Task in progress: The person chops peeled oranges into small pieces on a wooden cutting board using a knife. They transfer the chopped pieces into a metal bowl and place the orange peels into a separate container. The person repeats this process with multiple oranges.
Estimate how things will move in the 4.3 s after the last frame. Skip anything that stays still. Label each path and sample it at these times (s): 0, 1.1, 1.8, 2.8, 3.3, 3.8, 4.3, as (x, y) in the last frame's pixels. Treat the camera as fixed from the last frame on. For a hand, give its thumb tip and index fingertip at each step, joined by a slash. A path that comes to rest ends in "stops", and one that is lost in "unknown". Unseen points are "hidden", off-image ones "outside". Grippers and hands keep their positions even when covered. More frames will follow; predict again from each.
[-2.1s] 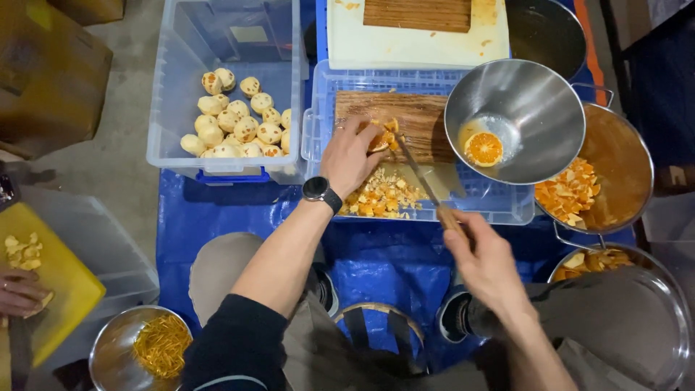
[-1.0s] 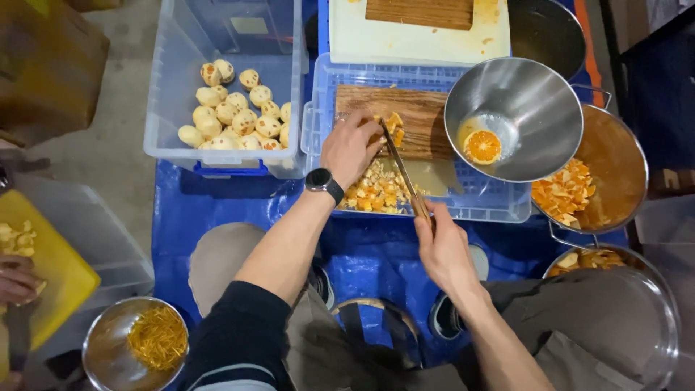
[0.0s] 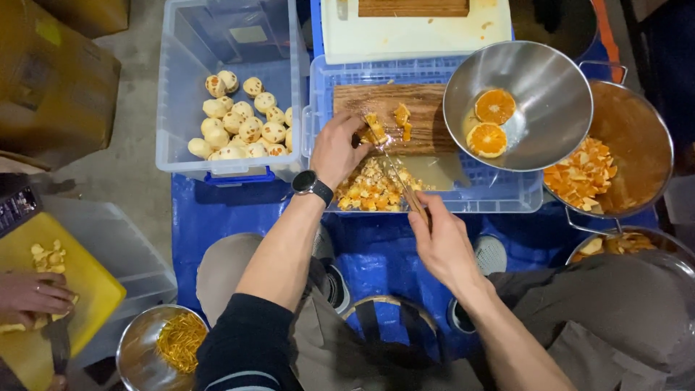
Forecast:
wooden-handled knife: (402, 182) (406, 171) (435, 180) (433, 175) (428, 175) (404, 181) (499, 161)
peeled orange slice, cut into chunks: (379, 128) (381, 126) (395, 126) (385, 126) (394, 121) (390, 113) (494, 45)
left hand: (368, 146)/(363, 131) (371, 145)/(363, 122) (378, 120)/(381, 121) (379, 151)/(365, 105) (399, 115)/(388, 95) (388, 109)/(389, 97) (495, 40)/(500, 24)
right hand: (412, 215)/(416, 196) (418, 211)/(423, 194) (446, 223)/(449, 205) (432, 203)/(441, 192) (440, 205)/(438, 196) (416, 211)/(413, 201) (506, 203)/(501, 175)

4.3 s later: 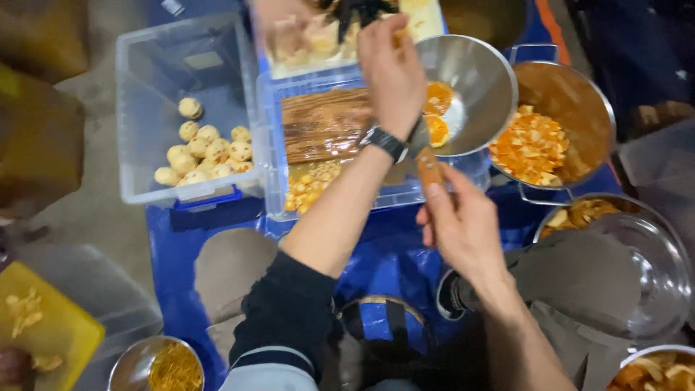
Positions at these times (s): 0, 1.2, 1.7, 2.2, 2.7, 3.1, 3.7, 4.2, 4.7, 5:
wooden-handled knife: (422, 147) (428, 185) (379, 183) (377, 175) (387, 176) (397, 182) (402, 178) (364, 163) (348, 166) (343, 164)
peeled orange half: (434, 130) (434, 130) (434, 130) (434, 130) (435, 134) (439, 138) (381, 89) (321, 131) stops
left hand: (405, 37)/(407, 21) (335, 78)/(342, 80) (304, 77)/(311, 76) (329, 78)/(331, 70) (443, 141)/(429, 119) (446, 145)/(425, 123) (387, 88)/(383, 70) (321, 129)/(309, 117) (323, 149)/(317, 131) (322, 150)/(317, 132)
right hand: (432, 185)/(430, 160) (463, 215)/(454, 191) (409, 200)/(404, 179) (410, 201)/(405, 177) (421, 201)/(415, 181) (429, 209)/(423, 187) (417, 201)/(416, 180) (385, 195)/(388, 181) (368, 196)/(373, 181) (364, 199)/(370, 183)

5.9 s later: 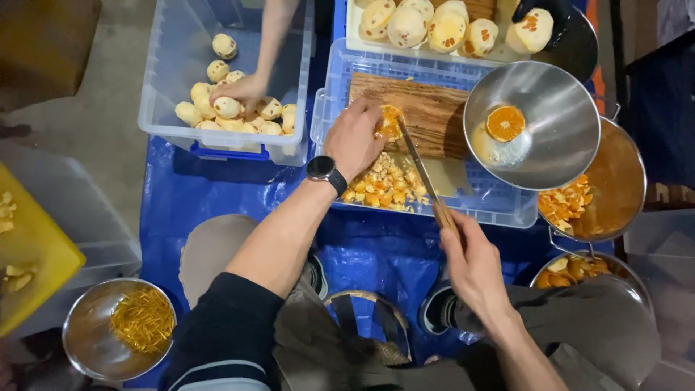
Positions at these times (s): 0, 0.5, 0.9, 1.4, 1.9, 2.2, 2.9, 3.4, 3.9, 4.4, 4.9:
wooden-handled knife: (427, 182) (401, 155) (421, 194) (417, 183) (421, 186) (419, 183) (427, 189) (433, 190) (433, 189) (434, 197) (439, 216)
left hand: (381, 139)/(375, 128) (380, 139)/(376, 126) (380, 137)/(373, 130) (380, 138)/(371, 132) (382, 137)/(372, 108) (379, 130)/(372, 101) (380, 108)/(374, 83) (386, 112)/(384, 92) (386, 120)/(388, 100) (384, 129)/(388, 110) (367, 128)/(365, 111)
right hand: (444, 231)/(444, 212) (416, 189)/(413, 178) (441, 236)/(438, 222) (441, 226)/(438, 212) (448, 222)/(436, 211) (445, 221)/(433, 212) (451, 226)/(440, 215) (457, 231)/(444, 221) (459, 231)/(446, 225) (459, 233)/(447, 228) (465, 248)/(463, 239)

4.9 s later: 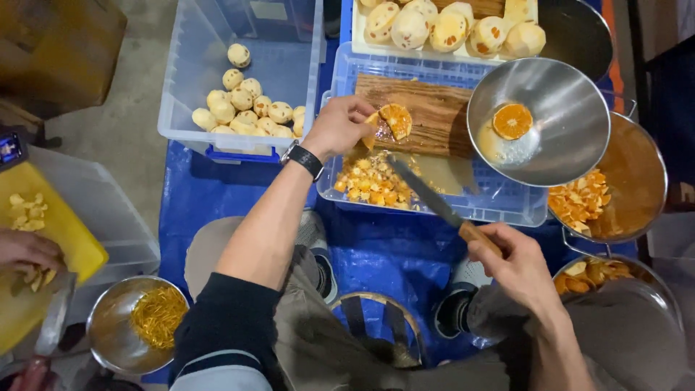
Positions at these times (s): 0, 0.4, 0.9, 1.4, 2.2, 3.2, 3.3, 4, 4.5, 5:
wooden-handled knife: (446, 213) (457, 201) (462, 188) (450, 168) (432, 165) (417, 141) (416, 147) (454, 166) (437, 175) (419, 176)
peeled orange half: (391, 123) (391, 124) (405, 122) (411, 121) (414, 123) (415, 118) (415, 119) (414, 119) (417, 114) (407, 110)
left hand: (375, 127)/(373, 110) (368, 122)/(380, 98) (391, 141)/(401, 110) (410, 142)/(403, 109) (408, 136)/(410, 119) (399, 138)/(399, 124) (399, 137)/(398, 123) (403, 128)/(401, 112) (429, 111)/(429, 102) (414, 105)/(421, 93)
right hand: (473, 244)/(471, 236) (474, 236)/(476, 232) (471, 231)/(472, 220) (455, 211)/(461, 196) (438, 208)/(441, 199) (422, 183)/(424, 178) (424, 193)/(426, 187) (455, 211)/(463, 198) (443, 207)/(437, 199) (428, 205)/(421, 196)

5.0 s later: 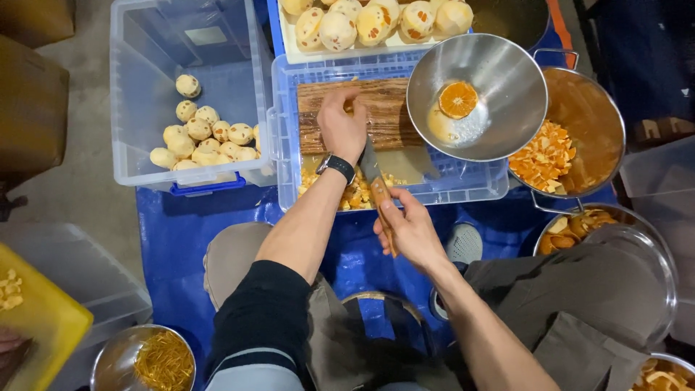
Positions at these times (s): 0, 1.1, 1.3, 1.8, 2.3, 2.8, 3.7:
wooden-handled knife: (371, 174) (383, 160) (383, 160) (369, 171) (507, 142) (659, 169) (619, 168)
peeled orange half: (351, 110) (348, 125) (348, 117) (348, 108) (508, 32) (609, 143) hidden
peeled orange half: (458, 99) (458, 99) (458, 99) (458, 99) (458, 99) (458, 99) (456, 128)
left hand: (356, 103)/(359, 91) (355, 153)/(355, 94) (357, 135)/(352, 92) (355, 103)/(354, 91) (510, 29)/(516, 10) (607, 80)/(611, 78) (463, 127)/(452, 108)
right hand: (384, 200)/(379, 192) (403, 192)/(400, 185) (403, 193)/(403, 185) (382, 201)/(380, 190) (517, 184)/(510, 160) (664, 205)/(650, 194) (634, 199)/(624, 189)

